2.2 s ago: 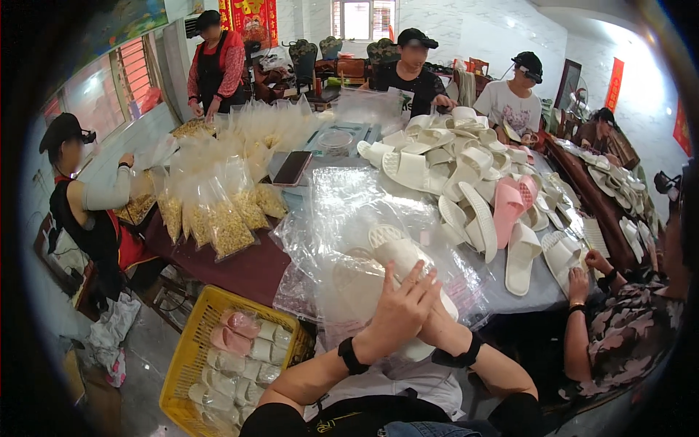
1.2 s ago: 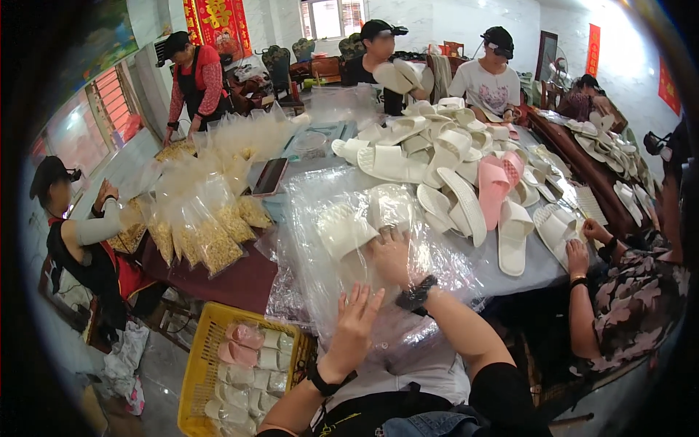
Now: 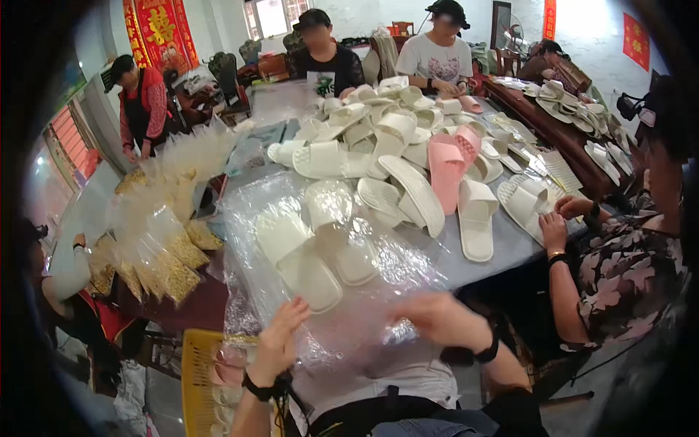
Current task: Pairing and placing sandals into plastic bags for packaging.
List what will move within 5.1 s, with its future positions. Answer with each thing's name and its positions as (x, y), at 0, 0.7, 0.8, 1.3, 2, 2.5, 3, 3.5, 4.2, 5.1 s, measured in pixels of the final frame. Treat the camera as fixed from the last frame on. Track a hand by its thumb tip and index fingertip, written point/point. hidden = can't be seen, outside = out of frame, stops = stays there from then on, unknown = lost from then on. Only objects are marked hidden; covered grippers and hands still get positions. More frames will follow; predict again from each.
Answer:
pair of white sandals: (319, 243) (319, 243) (321, 250) (322, 250) (304, 248) (226, 258) (146, 372) (188, 418) (235, 430) hidden
clear plastic bag: (325, 257) (330, 256) (327, 255) (325, 250) (317, 238) (224, 244) (136, 372) (191, 419) (244, 434) hidden
left hand: (299, 331)/(311, 316) (315, 339)/(319, 327) (308, 329)/(309, 323) (327, 314)/(328, 286) (349, 293)/(332, 256) (205, 297)/(222, 281) (136, 401)/(140, 388) (203, 435)/(195, 432) (270, 432)/(259, 419) (226, 377)/(229, 374)
right hand: (412, 331)/(385, 320) (415, 278)/(402, 276) (409, 273)/(401, 270) (398, 255)/(411, 247) (369, 263)/(365, 264) (350, 295)/(337, 271) (357, 288)/(344, 265) unknown

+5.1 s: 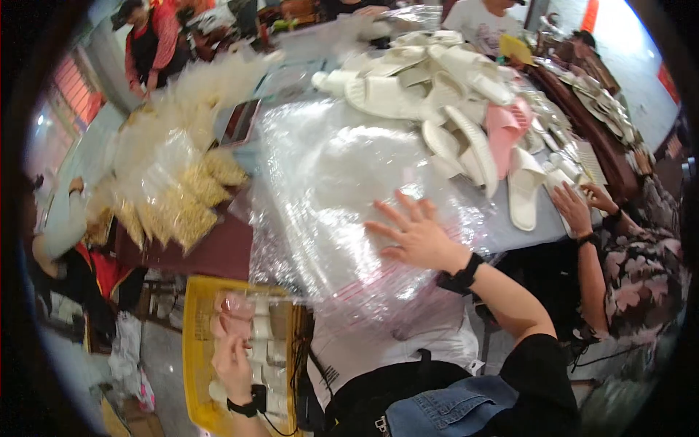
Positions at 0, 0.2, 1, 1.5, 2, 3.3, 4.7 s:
white sandal: (476, 147) (476, 147) (464, 142) (515, 101) (520, 136) (507, 166) (507, 180)
white sandal: (448, 149) (448, 149) (448, 149) (448, 149) (448, 149) (448, 149) (481, 208)
left hand: (238, 341)/(241, 337) (334, 317)/(341, 302) unknown
right hand: (384, 253)/(369, 223) (378, 253)/(361, 224) (485, 177)/(485, 169) (537, 150)/(526, 141) (544, 161)/(542, 154) (512, 172)/(497, 147) (494, 208)/(489, 201)

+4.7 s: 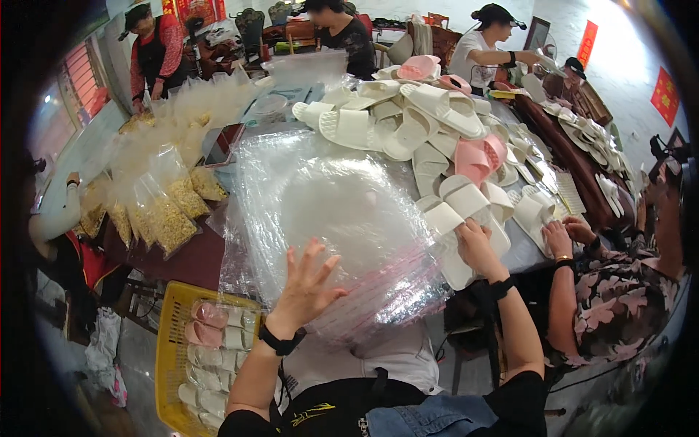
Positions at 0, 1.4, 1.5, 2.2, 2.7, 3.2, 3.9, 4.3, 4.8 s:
white sandal: (474, 212) (462, 262) (438, 285) (411, 270) (361, 231) (322, 174) (366, 196) (373, 212) (373, 212)
white sandal: (446, 238) (435, 316) (407, 336) (368, 311) (321, 260) (284, 198) (325, 226) (328, 230) (328, 230)
clear plastic bag: (339, 224) (332, 228) (332, 226) (324, 229) (318, 228) (312, 223) (327, 235) (337, 233) (337, 233)
left hand: (342, 292)/(339, 259) (316, 261)/(318, 248) (317, 258)/(317, 248) (332, 276)/(332, 259) (331, 271)/(335, 249) (329, 281)/(333, 258) (368, 335)/(368, 298) (351, 311)/(349, 278) (309, 318)/(332, 301)
right hand: (462, 239)/(457, 231) (466, 326)/(453, 306) (451, 341)/(434, 325) (406, 301)/(397, 292) (367, 268)/(360, 257) (321, 210)/(317, 196) (352, 230)/(349, 216) (405, 303)/(392, 278) (448, 273)/(416, 264)

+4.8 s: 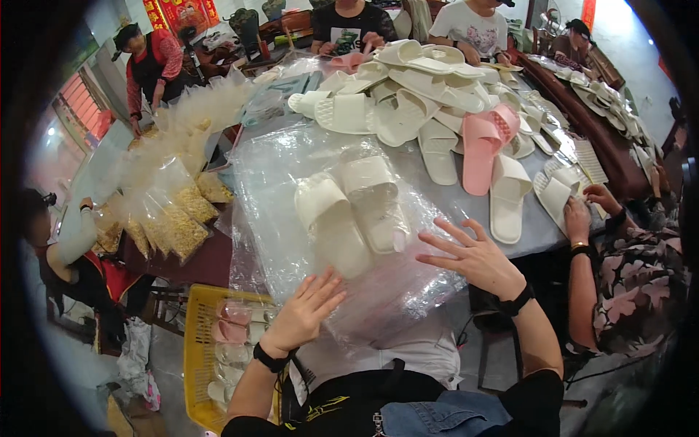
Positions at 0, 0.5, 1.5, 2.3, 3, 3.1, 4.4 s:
white sandal: (377, 202) (377, 202) (370, 208) (280, 212) (178, 334) (187, 337) hidden
white sandal: (332, 222) (332, 222) (320, 223) (267, 235) (180, 344) (189, 347) hidden
clear plastic bag: (344, 224) (343, 224) (341, 214) (297, 194) (171, 343) (183, 344) hidden
left hand: (322, 312)/(343, 293) (325, 312)/(335, 297) (394, 289)/(377, 240) (276, 255)/(289, 237) (186, 360)/(195, 364) (196, 359)/(204, 366) (269, 362)/(270, 362)
right hand: (463, 256)/(427, 250) (445, 254)/(436, 249) (424, 231)/(423, 240) (406, 239)/(397, 216) (410, 238)/(400, 216) (411, 238)/(401, 216) (400, 247)/(390, 224)

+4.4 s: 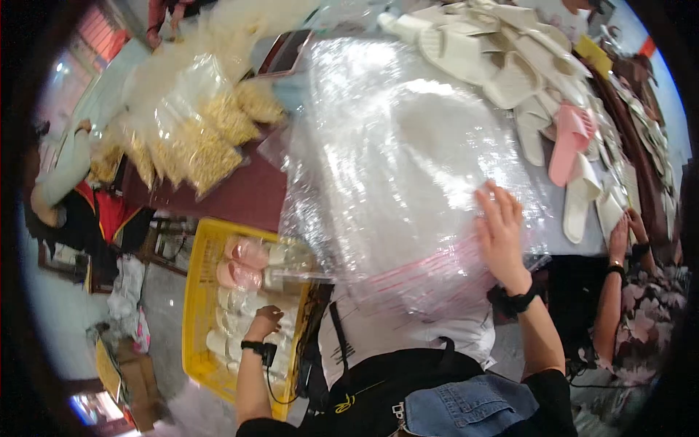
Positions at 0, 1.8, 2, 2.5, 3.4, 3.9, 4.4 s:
pink sandal: (567, 144) (567, 144) (567, 144) (567, 144) (548, 182) (539, 178) (573, 239)
pink sandal: (584, 126) (567, 120) (584, 124) (588, 172) (571, 159) (553, 152) (569, 178)
left hand: (283, 315)/(282, 313) (431, 249)/(437, 208) (422, 257)/(432, 212) (424, 257)/(429, 211) (419, 252)/(423, 209) (415, 261)/(420, 217) (382, 227)/(397, 212)
right hand: (482, 220)/(480, 193) (539, 133)/(541, 125) (596, 126)/(597, 112) (588, 174)/(594, 166) (553, 182)/(553, 179) (549, 180)/(547, 168) (562, 229)/(573, 211)

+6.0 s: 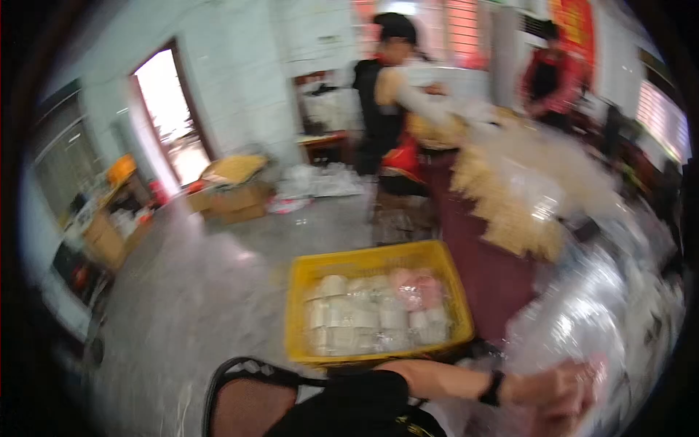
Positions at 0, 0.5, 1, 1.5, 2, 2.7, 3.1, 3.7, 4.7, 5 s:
pink sandal: (578, 375) (565, 344) (603, 333) (594, 346) (589, 347) (589, 347) (589, 347) (577, 348) (603, 339) (604, 316)
pink sandal: (600, 382) (593, 338) (622, 348) (622, 352) (616, 360) (616, 360) (616, 360) (604, 364) (628, 341) (625, 319)
clear plastic bag: (568, 333) (553, 324) (582, 354) (581, 357) (583, 359) (583, 359) (581, 359) (581, 354) (612, 335) (612, 310)
left hand: (565, 397)/(588, 379) (558, 404)/(588, 389) (537, 424)/(569, 424) (532, 397)/(564, 373) (520, 387)/(557, 375) (490, 371)/(518, 381) (504, 381)/(518, 376) (526, 349)/(537, 334) (565, 377)/(595, 353) (577, 321)/(588, 309)
right hand: (558, 383)/(563, 356) (576, 404)/(581, 392) (583, 353)/(587, 349) (550, 384)/(577, 365) (540, 425)/(554, 403) (567, 435)/(573, 410) (571, 426)/(581, 409) (585, 402)/(578, 411) (616, 363)/(611, 356) (585, 388)/(606, 369)

